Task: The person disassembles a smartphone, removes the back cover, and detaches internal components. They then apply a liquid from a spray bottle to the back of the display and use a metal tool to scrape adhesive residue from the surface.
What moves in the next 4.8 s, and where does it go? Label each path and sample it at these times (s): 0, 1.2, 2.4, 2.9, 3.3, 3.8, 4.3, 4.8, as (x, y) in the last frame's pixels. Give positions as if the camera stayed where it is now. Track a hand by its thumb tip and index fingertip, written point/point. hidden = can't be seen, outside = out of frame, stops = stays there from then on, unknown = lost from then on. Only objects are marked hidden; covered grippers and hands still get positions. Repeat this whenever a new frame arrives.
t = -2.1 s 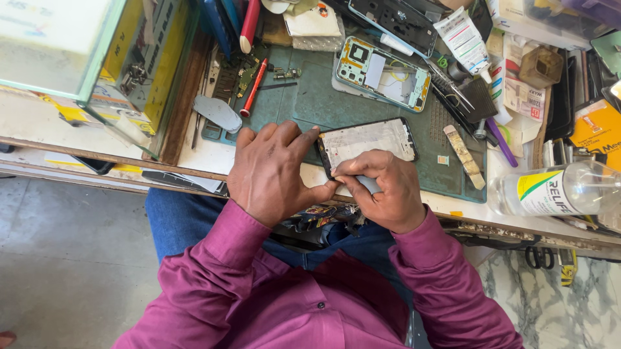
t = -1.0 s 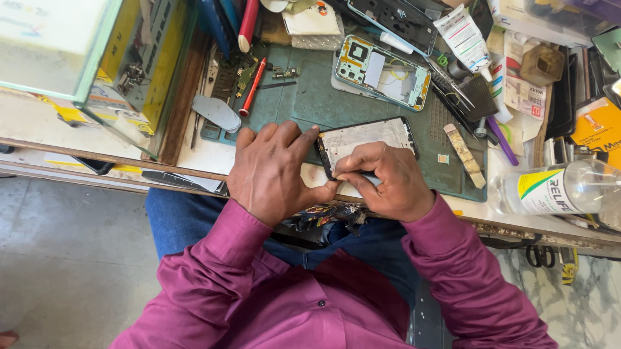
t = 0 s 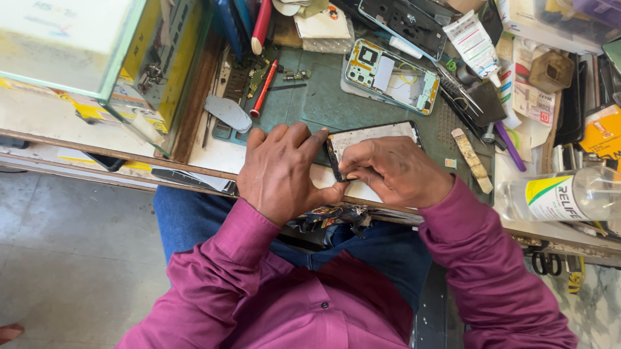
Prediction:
black-edged phone display with silver back: (374, 150) (376, 152) (378, 152) (383, 158) stops
left hand: (340, 192)/(324, 130) (347, 190)/(334, 131) (346, 190)/(334, 131) (380, 235)/(376, 207) (361, 243)/(358, 237) (332, 238)/(334, 228) (321, 221)/(319, 214) (309, 191)/(308, 161)
right hand: (351, 176)/(349, 160) (415, 167)/(413, 148) (449, 160)/(468, 136) (396, 226)/(418, 198) (379, 238)/(393, 203) (352, 246)/(374, 190) (350, 239)/(370, 182) (349, 249)/(351, 193)

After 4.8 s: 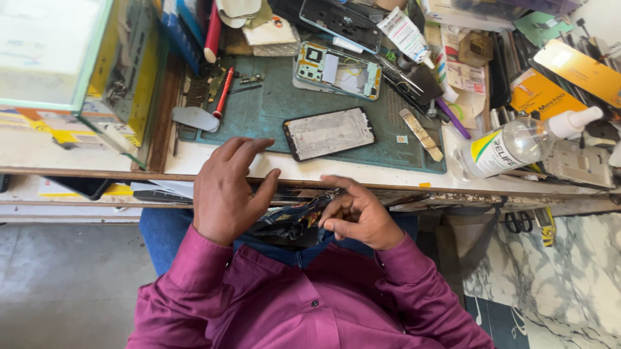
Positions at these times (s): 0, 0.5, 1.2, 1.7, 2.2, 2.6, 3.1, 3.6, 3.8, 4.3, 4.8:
black-edged phone display with silver back: (329, 134) (329, 134) (329, 134) (329, 134) (335, 135) (336, 146) (339, 152) stops
small thin metal scraper blade: hidden hidden hidden (354, 160) (344, 140) (335, 148) (324, 152) (317, 168) (313, 172) stops
left hand: (276, 171)/(270, 144) (335, 225)/(323, 212) (339, 200)/(322, 199) (308, 172)/(286, 116) (323, 170)/(292, 126) (330, 190)/(291, 143) (317, 183)/(310, 156) (319, 185)/(323, 168) stops
right hand: (327, 225)/(321, 177) (334, 224)/(334, 209) (360, 211)/(360, 205) (361, 169)/(361, 161) (351, 146)/(347, 143) (341, 152)/(339, 149) (330, 159)/(331, 152) (324, 171)/(325, 166) (321, 171)/(321, 167) (315, 169)/(316, 164) (317, 163)/(321, 160)

